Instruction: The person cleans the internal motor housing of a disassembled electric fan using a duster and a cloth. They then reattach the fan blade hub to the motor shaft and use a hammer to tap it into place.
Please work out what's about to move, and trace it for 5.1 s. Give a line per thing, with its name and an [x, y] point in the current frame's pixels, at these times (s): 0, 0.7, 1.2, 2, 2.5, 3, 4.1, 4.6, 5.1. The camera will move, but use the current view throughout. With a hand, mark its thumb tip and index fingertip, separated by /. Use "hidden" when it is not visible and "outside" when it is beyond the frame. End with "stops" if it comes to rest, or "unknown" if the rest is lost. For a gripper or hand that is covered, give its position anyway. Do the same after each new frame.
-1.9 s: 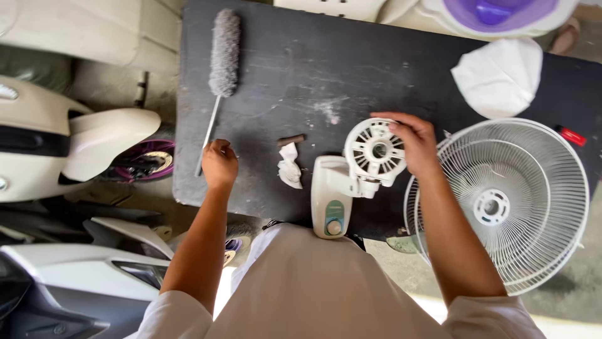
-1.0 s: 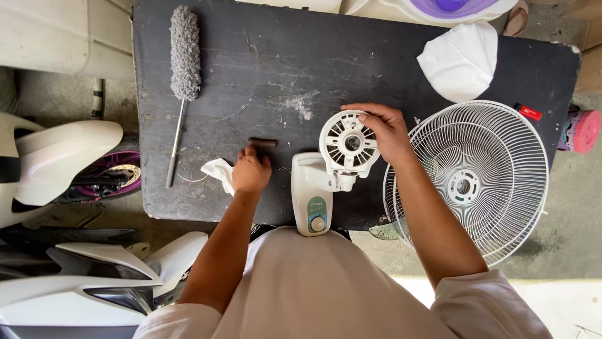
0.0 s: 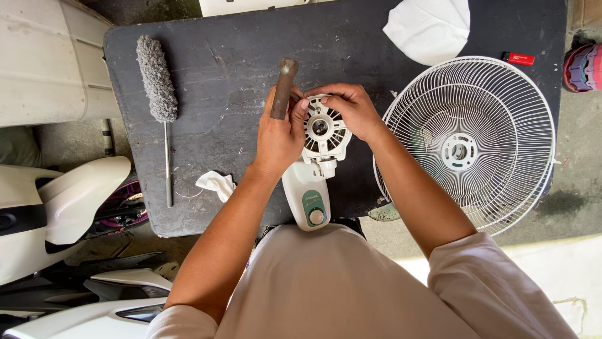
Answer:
white fan body with motor housing: [316, 151] [316, 151] [318, 149] [316, 149] [320, 145] [321, 145] [327, 147] stops
brown T-handle screwdriver: [285, 91] [292, 95] [297, 99] [284, 113] [302, 104] [299, 104] [329, 123] [327, 132] [325, 139]
left hand: [307, 101]/[296, 73] [313, 106]/[308, 84] [315, 108]/[312, 90] [304, 106]/[306, 104] [318, 99]/[320, 86] [328, 116]/[311, 82] [307, 133]/[311, 99] [303, 139]/[309, 126] [327, 166]/[323, 113]

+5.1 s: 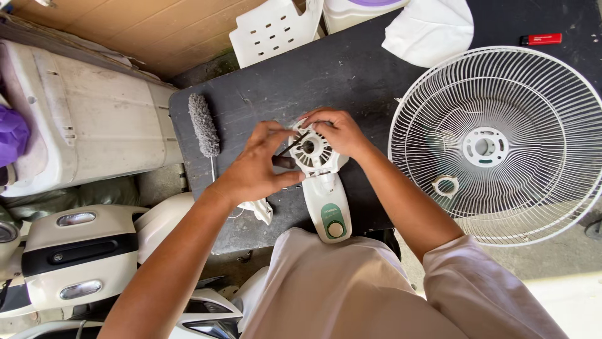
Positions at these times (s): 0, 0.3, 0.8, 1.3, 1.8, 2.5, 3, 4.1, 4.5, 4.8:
white fan body with motor housing: [318, 168] [317, 169] [318, 168] [318, 170] [318, 168] [318, 170] [315, 170] [303, 168] [298, 174] [300, 174]
brown T-handle screwdriver: [286, 155] [282, 150] [276, 142] [284, 148] [281, 140] [284, 143] [284, 139] [242, 178] stops
left hand: [299, 178]/[293, 135] [280, 164]/[286, 157] [267, 136]/[268, 143] [280, 155]/[297, 131] [272, 153]/[285, 129] [290, 157]/[293, 139] [280, 156]/[290, 131] [244, 183]/[241, 183] [287, 191]/[283, 173] [293, 171]/[284, 140]
right hand: [314, 127]/[303, 126] [312, 137]/[302, 130] [305, 141]/[299, 135] [307, 143]/[299, 135] [320, 131]/[303, 121] [318, 126]/[304, 121] [319, 125]/[303, 120] [306, 128]/[306, 122] [300, 133]/[302, 126] [301, 138]/[303, 127]

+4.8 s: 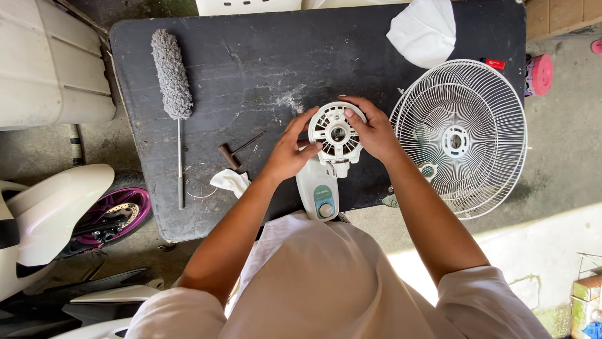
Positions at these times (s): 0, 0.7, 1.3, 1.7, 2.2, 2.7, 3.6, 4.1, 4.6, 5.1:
white fan body with motor housing: [331, 151] [337, 137] [348, 151] [355, 149] [348, 144] [353, 144] [366, 139] [298, 103] [291, 117] [267, 149]
left hand: [319, 147]/[314, 112] [328, 133]/[319, 99] [328, 145]/[327, 110] [335, 145]/[330, 112] [316, 137]/[311, 122] [295, 171]/[299, 166] [293, 184]/[299, 185] [289, 225]/[288, 222] outside [237, 178]/[228, 100]
right hand: [347, 111]/[342, 100] [343, 148]/[358, 130] [363, 152]/[369, 141] [353, 160]/[378, 139] [340, 153]/[370, 121] [344, 150]/[372, 119] [374, 140]/[386, 109] [326, 102]/[316, 48] [304, 136]/[306, 65] [268, 168]/[287, 125]

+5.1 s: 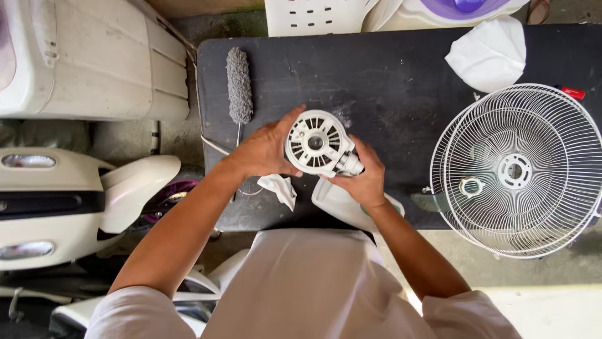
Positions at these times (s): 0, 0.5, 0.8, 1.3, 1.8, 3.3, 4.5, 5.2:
white fan body with motor housing: [326, 157] [322, 166] [314, 168] [314, 168] [320, 168] [322, 166] [324, 164] [327, 165]
left hand: [296, 180]/[300, 111] [298, 180]/[303, 126] [292, 176]/[300, 130] [291, 142]/[298, 131] [299, 136]/[305, 127] [254, 184]/[255, 178] [286, 141]/[289, 140] [321, 146]/[325, 142]
right hand: [324, 175]/[348, 138] [318, 190]/[343, 146] [311, 189]/[336, 140] [313, 189]/[334, 146] [315, 185]/[346, 144] [321, 180]/[343, 151] [322, 177]/[350, 148] [322, 180]/[349, 149]

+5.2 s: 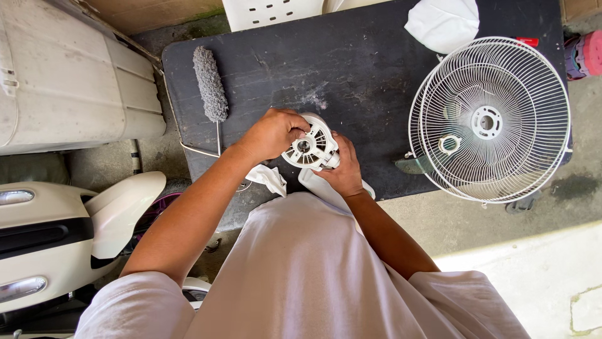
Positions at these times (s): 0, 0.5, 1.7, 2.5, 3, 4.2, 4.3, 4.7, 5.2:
brown T-handle screwdriver: hidden hidden hidden hidden [240, 150] [319, 131] [320, 131] [319, 131] [340, 107]
left hand: [306, 134]/[310, 130] [305, 136]/[311, 132] [257, 143]/[254, 141] [257, 131]/[254, 127] [236, 127]/[241, 136] [322, 139]/[317, 137] [322, 139]/[318, 135] [325, 138]/[318, 135] [344, 119]/[338, 109]
right hand: [312, 170]/[333, 134] [311, 170]/[333, 134] [310, 170]/[331, 137] [308, 168]/[329, 136] [314, 174]/[333, 139] [323, 168]/[346, 129] stops

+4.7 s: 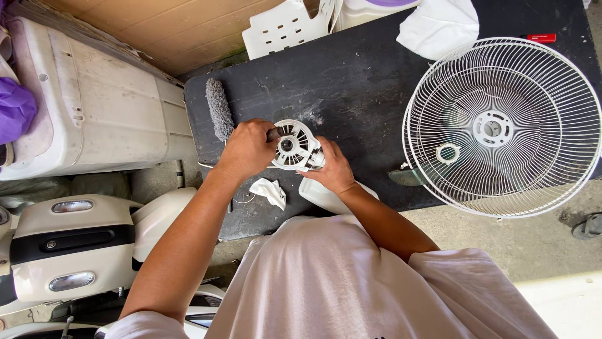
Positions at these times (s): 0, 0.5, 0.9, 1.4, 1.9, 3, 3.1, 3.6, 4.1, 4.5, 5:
brown T-handle screwdriver: [273, 134] [285, 110] [292, 121] [286, 122] [284, 132] [276, 134] [278, 134] [274, 127] [282, 127] [275, 124] [282, 128]
left hand: [276, 139]/[272, 137] [289, 120]/[281, 111] [298, 125]/[291, 113] [291, 128]/[293, 124] [290, 136]/[290, 129] [287, 134]/[284, 128] [290, 135]/[288, 128] [286, 129]/[283, 125] [291, 130]/[295, 122] [289, 126]/[286, 123] [294, 128]/[290, 126]

